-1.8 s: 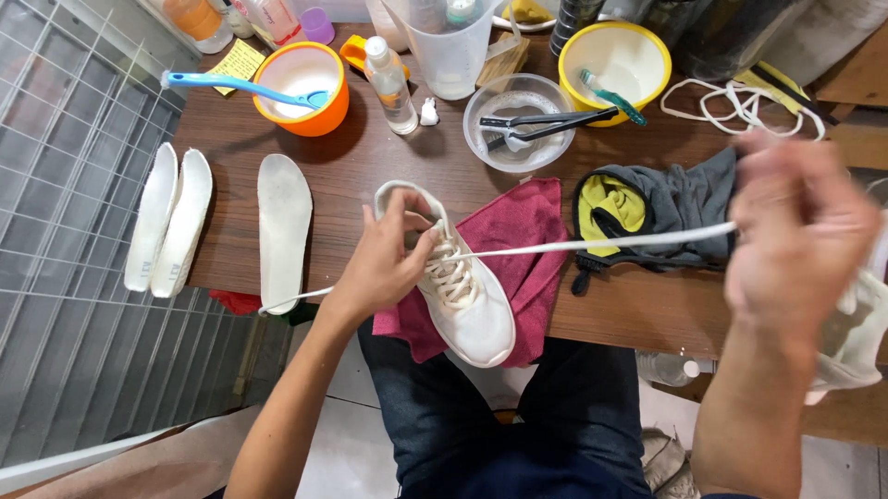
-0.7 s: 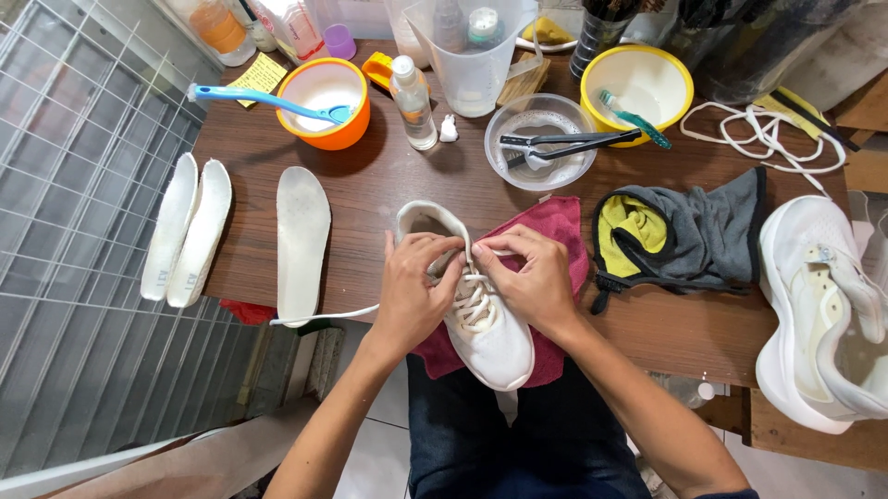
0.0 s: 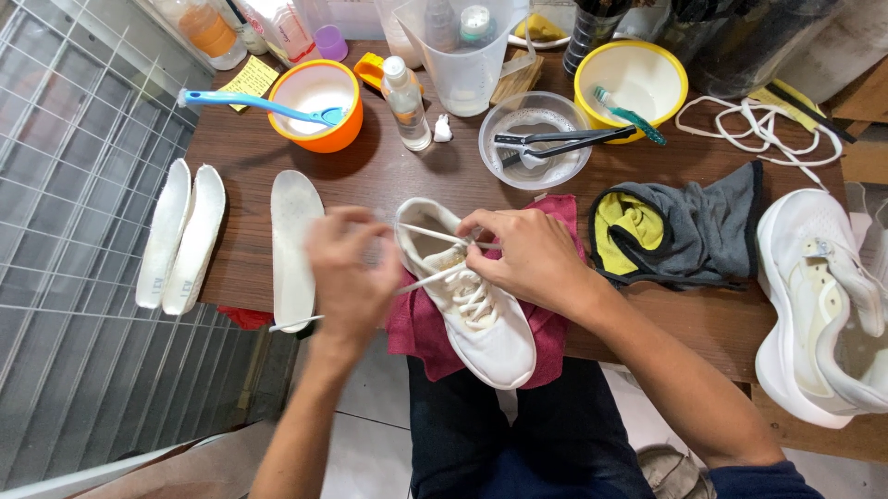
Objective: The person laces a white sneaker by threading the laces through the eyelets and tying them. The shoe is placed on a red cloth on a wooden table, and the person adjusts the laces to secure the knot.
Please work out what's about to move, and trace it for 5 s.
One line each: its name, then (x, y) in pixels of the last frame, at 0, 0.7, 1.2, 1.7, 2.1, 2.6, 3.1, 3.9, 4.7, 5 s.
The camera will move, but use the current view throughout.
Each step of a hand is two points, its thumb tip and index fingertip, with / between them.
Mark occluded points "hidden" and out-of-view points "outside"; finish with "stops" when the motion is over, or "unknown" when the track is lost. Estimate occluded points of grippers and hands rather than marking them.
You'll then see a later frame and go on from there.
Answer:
white shoelace: (459, 272) (479, 294) (459, 283) (444, 279) (451, 271) (451, 275) (448, 275) (466, 277) (449, 305) (460, 312)
left hand: (381, 239)/(384, 238) (468, 270)/(456, 261) (428, 252)/(430, 263) (380, 261)/(375, 276) (366, 257)/(365, 274) (346, 250)/(350, 267) (338, 251)/(354, 270) (413, 291)/(415, 288) (252, 336)/(254, 345) (277, 328)/(292, 340)
right hand: (473, 250)/(463, 238) (501, 270)/(491, 267) (488, 245)/(492, 226) (465, 254)/(468, 226) (485, 233)/(463, 226) (481, 248)/(471, 245) (465, 260)/(456, 255) (576, 264)/(586, 200) (478, 322)/(468, 316) (508, 335)/(504, 332)

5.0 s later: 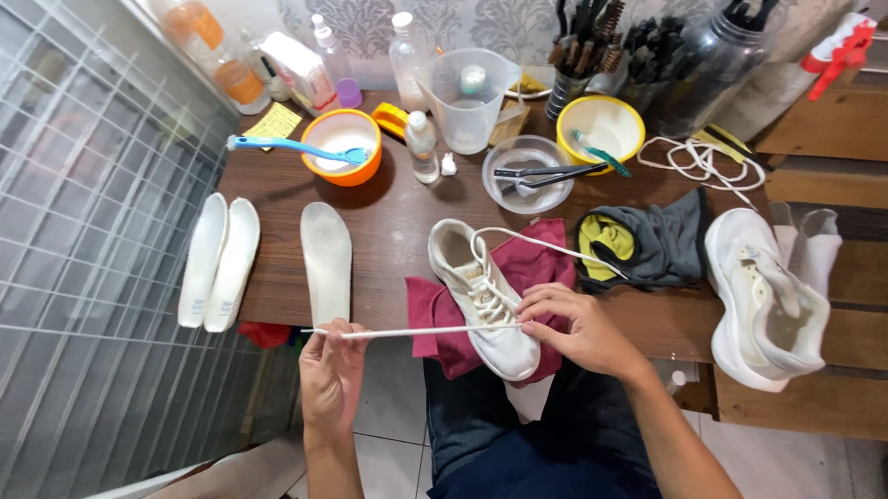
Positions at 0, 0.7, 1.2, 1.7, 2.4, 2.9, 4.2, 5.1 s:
left hand: (334, 332)/(345, 342) (380, 326)/(376, 319) (443, 295)/(450, 289) (457, 290)/(467, 316) (458, 291)/(460, 312) (459, 294)/(465, 313) (454, 287)/(463, 296) (465, 298)/(464, 304)
right hand: (522, 329)/(518, 327) (533, 321)/(544, 322) (476, 273)/(468, 269) (469, 274)/(462, 276) (464, 282)/(458, 279) stops

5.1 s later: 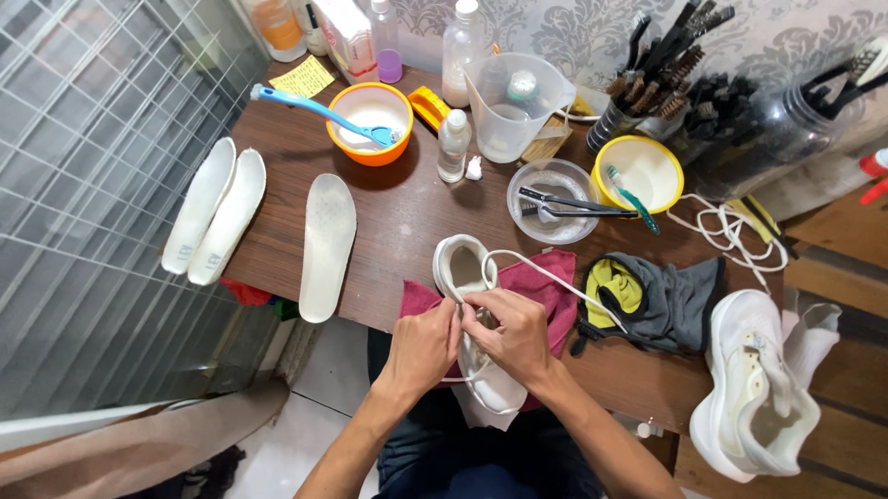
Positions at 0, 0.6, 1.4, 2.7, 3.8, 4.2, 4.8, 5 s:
white sneaker: (475, 327) (488, 330) (492, 330) (489, 330) (497, 333) stops
white shoelace: (476, 340) (485, 334) (490, 309) (489, 318) (495, 320) (487, 320) stops
left hand: (458, 315)/(455, 320) (454, 309)/(451, 311) (447, 301)/(460, 301) (447, 314)/(439, 318) (455, 314)/(452, 315) (453, 310)/(450, 303) (467, 283)/(468, 283) (471, 291)/(468, 294)
right hand: (466, 303)/(460, 303) (477, 303)/(465, 296) (608, 220)/(604, 216) (543, 319)/(544, 317) (554, 320)/(560, 312) (491, 303)/(493, 302) (507, 302)/(495, 296) (484, 319)/(476, 306)

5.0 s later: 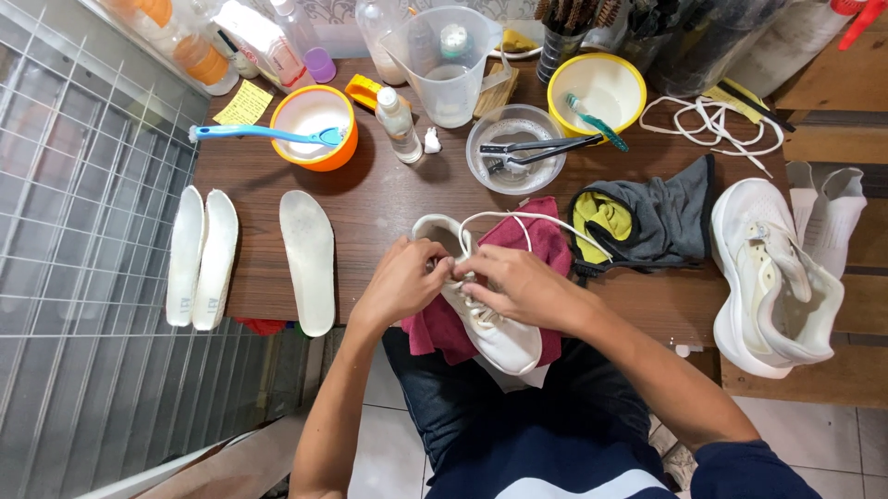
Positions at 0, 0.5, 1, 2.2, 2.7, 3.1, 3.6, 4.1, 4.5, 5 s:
white shoelace: (475, 294) (469, 286) (468, 285) (472, 290) (479, 287) (483, 287) (492, 279) (483, 280) (493, 284) (490, 271)
left hand: (451, 264)/(452, 267) (447, 274)/(446, 277) (450, 266)/(456, 270) (453, 257)/(455, 272) (502, 291)/(480, 251) (498, 280)/(492, 258) (488, 285)/(485, 258) (468, 269)/(465, 261) (474, 279)/(502, 260) (472, 279)/(482, 277)
right hand: (467, 288)/(457, 278) (470, 291)/(472, 290) (480, 264)/(478, 258) (477, 249)/(483, 256) (487, 263)/(494, 262) (483, 270)/(490, 269) (512, 262)/(508, 246) (517, 254)/(515, 255) (497, 251)/(496, 257) (550, 220)/(533, 220)

